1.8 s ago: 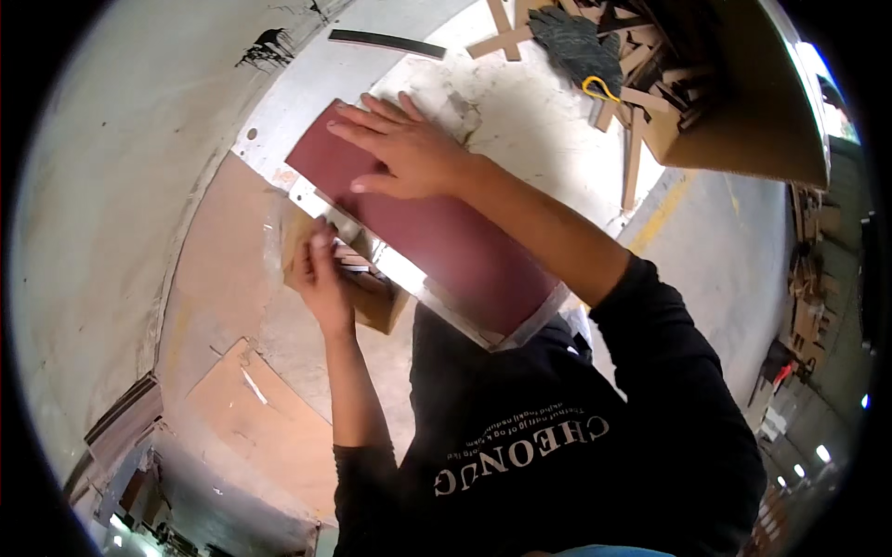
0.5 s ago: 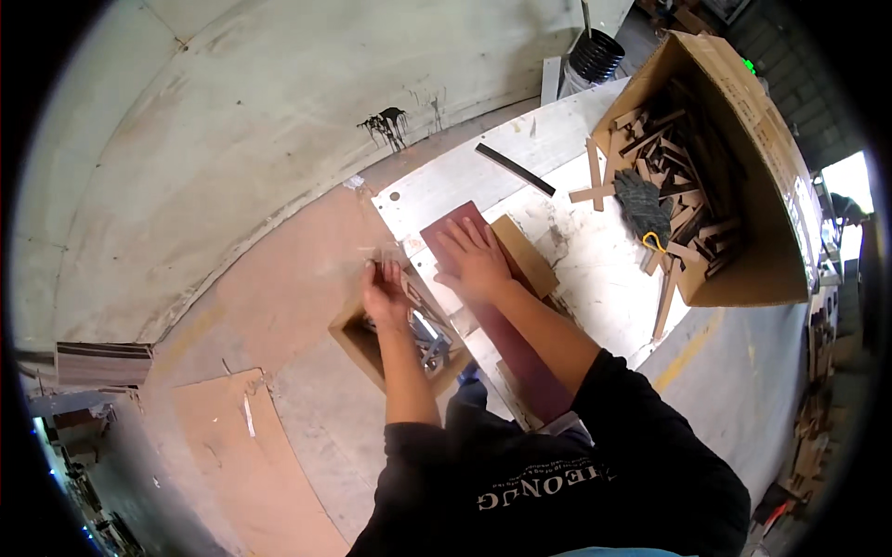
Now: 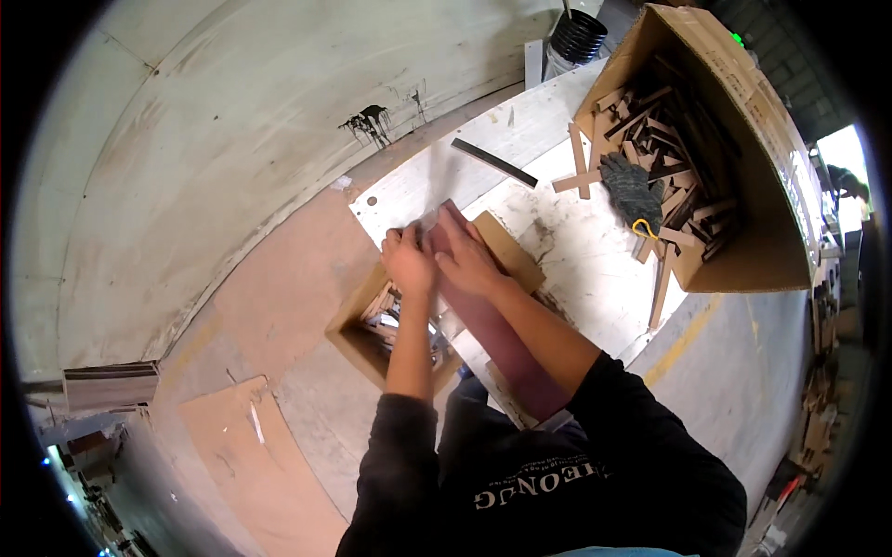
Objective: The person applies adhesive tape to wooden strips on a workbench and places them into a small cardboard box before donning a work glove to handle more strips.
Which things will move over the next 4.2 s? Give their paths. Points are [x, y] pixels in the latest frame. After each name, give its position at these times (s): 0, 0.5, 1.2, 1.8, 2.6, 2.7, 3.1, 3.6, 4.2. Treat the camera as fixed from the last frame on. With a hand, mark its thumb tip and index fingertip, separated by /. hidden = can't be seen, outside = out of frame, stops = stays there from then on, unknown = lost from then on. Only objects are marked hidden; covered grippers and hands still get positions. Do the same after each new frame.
scrap of used clear tape: [422, 226] [389, 291] [399, 397] [450, 388] [634, 424] [634, 429] [636, 445] [636, 460] hidden
left hand: [420, 236]/[413, 230] [384, 293]/[387, 291] [393, 406]/[391, 416] [417, 398]/[412, 360] [672, 415]/[670, 358] [679, 411]/[673, 363] [676, 427]/[677, 406] [639, 458]/[647, 452] [620, 482]/[635, 473]
right hand: [434, 256]/[441, 210] [425, 278]/[425, 231] [405, 374]/[380, 314] [465, 391]/[449, 386] [644, 413]/[635, 372] [688, 424]/[682, 377] [691, 450]/[717, 399] [721, 410]/[731, 395] [670, 419]/[672, 412]

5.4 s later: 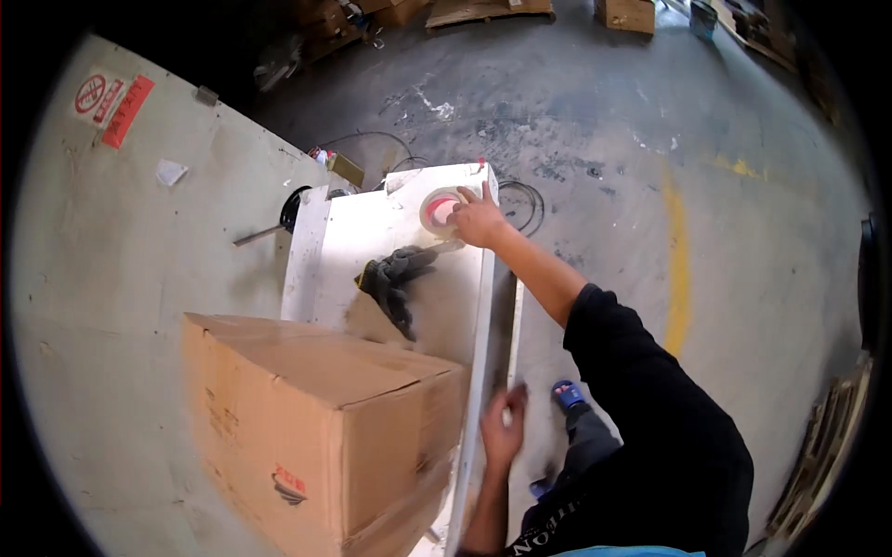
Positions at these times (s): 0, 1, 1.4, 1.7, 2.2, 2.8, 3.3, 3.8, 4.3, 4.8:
roll of clear packing tape: [445, 210] [585, 456] outside outside outside outside outside outside outside outside
small metal blade: hidden [560, 448] outside outside outside outside outside outside outside outside
left hand: [518, 395]/[518, 386] [570, 453]/[562, 448] outside outside outside outside/[392, 555] outside outside outside outside
right hand: [458, 235]/[451, 218] [594, 419]/[589, 412] [503, 547]/[497, 544] outside outside/[448, 543] outside outside outside outside outside

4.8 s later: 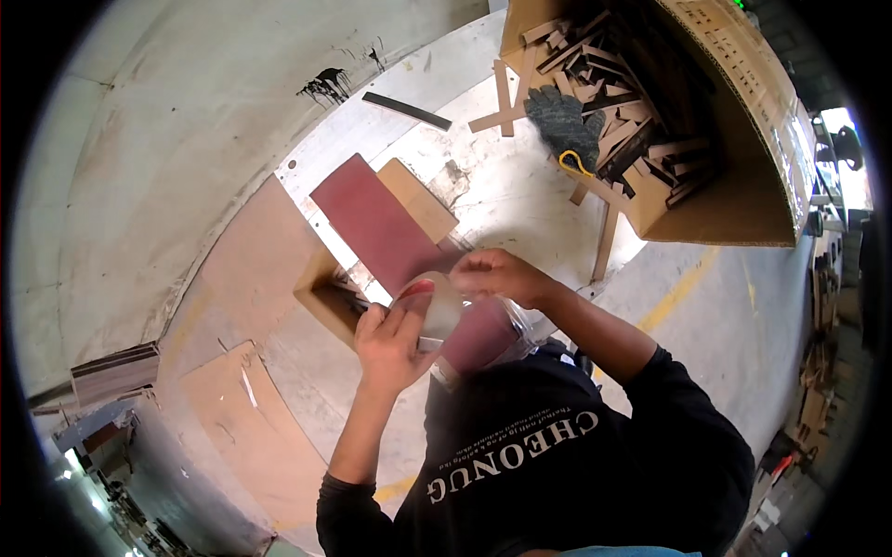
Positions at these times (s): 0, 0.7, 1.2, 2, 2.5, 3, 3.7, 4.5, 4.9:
roll of clear packing tape: [428, 309] [426, 346] [414, 346] [439, 356] [447, 347] [464, 341] [463, 361] [491, 341] [450, 323]
small metal blade: [429, 344] hidden hidden [423, 376] [450, 394] [453, 382] [461, 363] [470, 343] [444, 340]
left hand: [433, 337]/[428, 293] [427, 380]/[425, 349] [396, 358]/[366, 314] [441, 388]/[420, 339] [438, 392]/[442, 374] [454, 379]/[452, 368] [460, 385]/[459, 378] [468, 345]/[466, 317] [458, 360]/[443, 328]
right hand: [457, 280]/[451, 282] [475, 300]/[475, 301] [506, 243]/[479, 279] [475, 293]/[471, 286] [487, 274]/[483, 275] [491, 236]/[487, 241] [475, 292]/[471, 267] [489, 245]/[486, 247] [484, 235]/[478, 239]

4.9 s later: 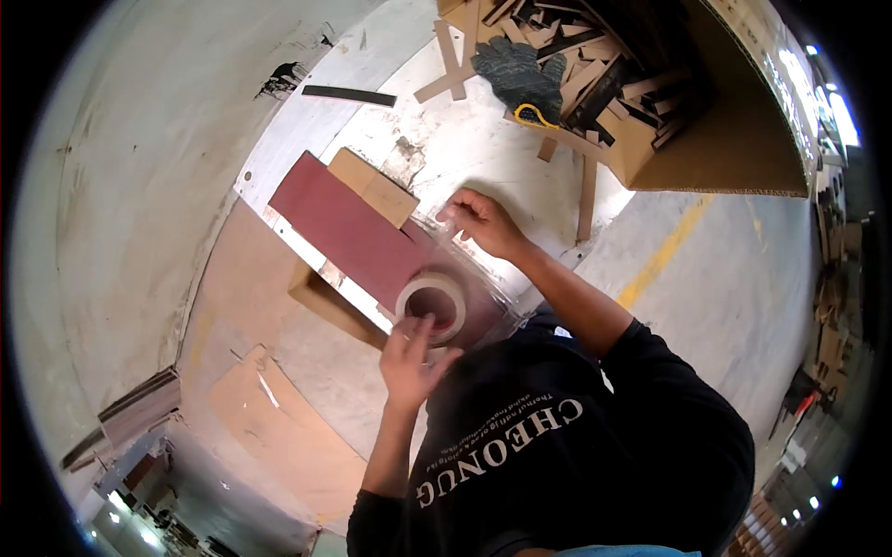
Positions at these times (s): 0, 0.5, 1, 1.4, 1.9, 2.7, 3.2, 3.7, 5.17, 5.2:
roll of clear packing tape: [431, 308] [404, 295] [357, 304] [367, 303] [370, 292] [365, 299] [357, 310] [367, 314] [355, 315] [346, 318]
small metal blade: [427, 325] [391, 326] [353, 327] [365, 326] [369, 311] [360, 324] [355, 334] [371, 342] [353, 340] [345, 341]
left hand: [445, 344]/[423, 314] [426, 332]/[390, 317] [365, 325]/[339, 305] [379, 319]/[351, 294] [379, 308]/[353, 279] [362, 332]/[344, 300] [356, 340]/[336, 313] [369, 348]/[349, 321] [352, 342]/[334, 321] [349, 343]/[331, 322]
right hand: [451, 209]/[447, 214] [470, 149]/[467, 159] [487, 142]/[491, 139] [487, 140]/[494, 138] [491, 130]/[501, 105] [437, 274]/[413, 240] [430, 254]/[411, 221] [400, 200]/[385, 172] [407, 248]/[408, 231] [409, 248]/[408, 230]

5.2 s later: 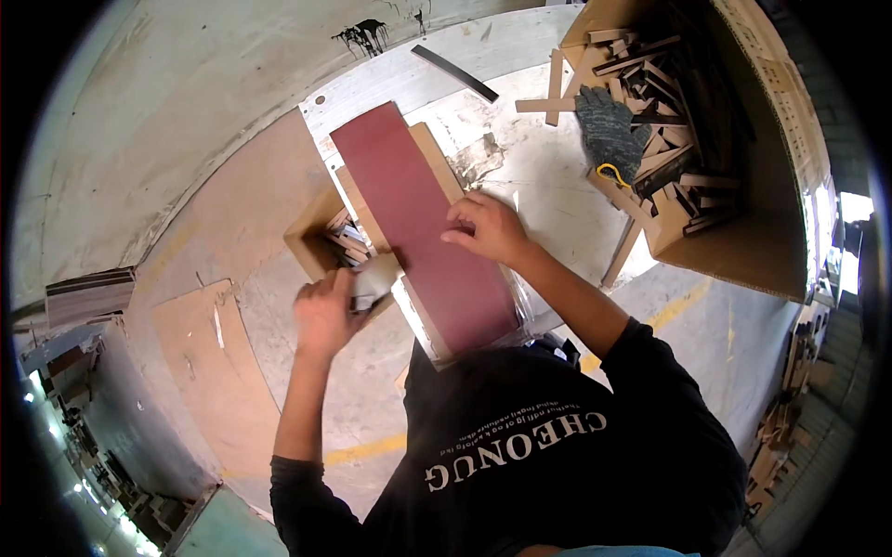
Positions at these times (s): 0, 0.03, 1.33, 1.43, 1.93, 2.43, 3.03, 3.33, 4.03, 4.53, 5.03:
left hand: [359, 305]/[351, 278] [356, 306]/[348, 278] [357, 312]/[348, 281] [357, 312]/[349, 282] [359, 312]/[350, 284] [349, 312]/[343, 280] [362, 296]/[351, 281] [369, 281]/[357, 271] [365, 286]/[355, 276] [377, 284]/[363, 266] [358, 312]/[344, 290]
right hand: [449, 235]/[457, 219] [450, 235]/[457, 219] [540, 198]/[549, 190] [550, 192]/[562, 181] [498, 213]/[503, 203] [454, 242]/[440, 234] [439, 279]/[417, 256] [451, 297]/[431, 251] [413, 319]/[394, 277] [401, 316]/[408, 288] [389, 262]/[398, 247]

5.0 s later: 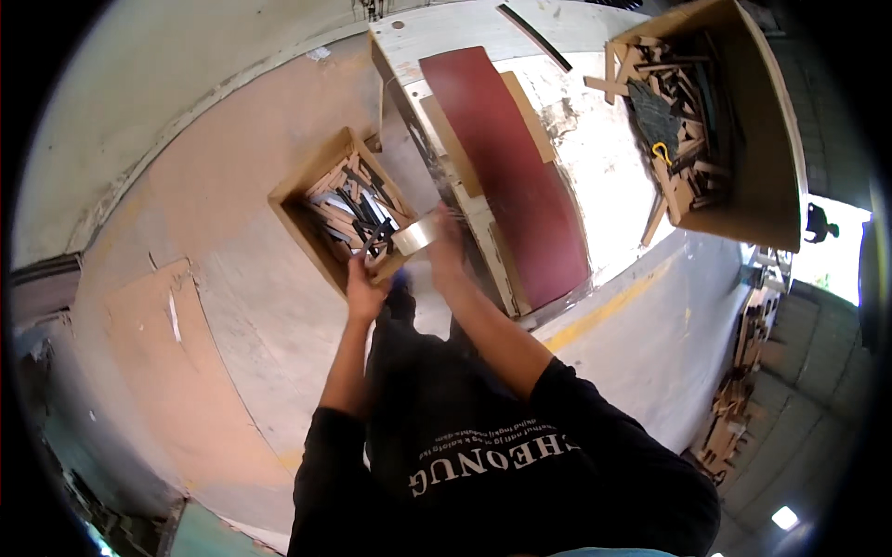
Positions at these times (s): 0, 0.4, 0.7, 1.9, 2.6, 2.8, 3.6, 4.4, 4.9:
roll of clear packing tape: [413, 237] [406, 237] [415, 230] hidden [538, 344] [583, 345] [629, 234] [635, 238] [652, 305]
small metal blade: hidden [347, 299] [372, 250] hidden hidden hidden hidden hidden hidden
left hand: [386, 276]/[370, 251] [352, 307]/[354, 289] [357, 274]/[364, 257] [416, 208]/[418, 214] [498, 237]/[509, 210] [530, 213]/[536, 187] [609, 272]/[609, 235] [482, 120]/[491, 90] [473, 100]/[494, 77]
right hand: [433, 218]/[438, 205] [429, 221]/[435, 211] [432, 220]/[436, 211] [421, 296]/[418, 299] [546, 343]/[535, 342] [593, 344]/[582, 340] [649, 223]/[633, 214] [669, 235]/[653, 227] [676, 308]/[663, 300]

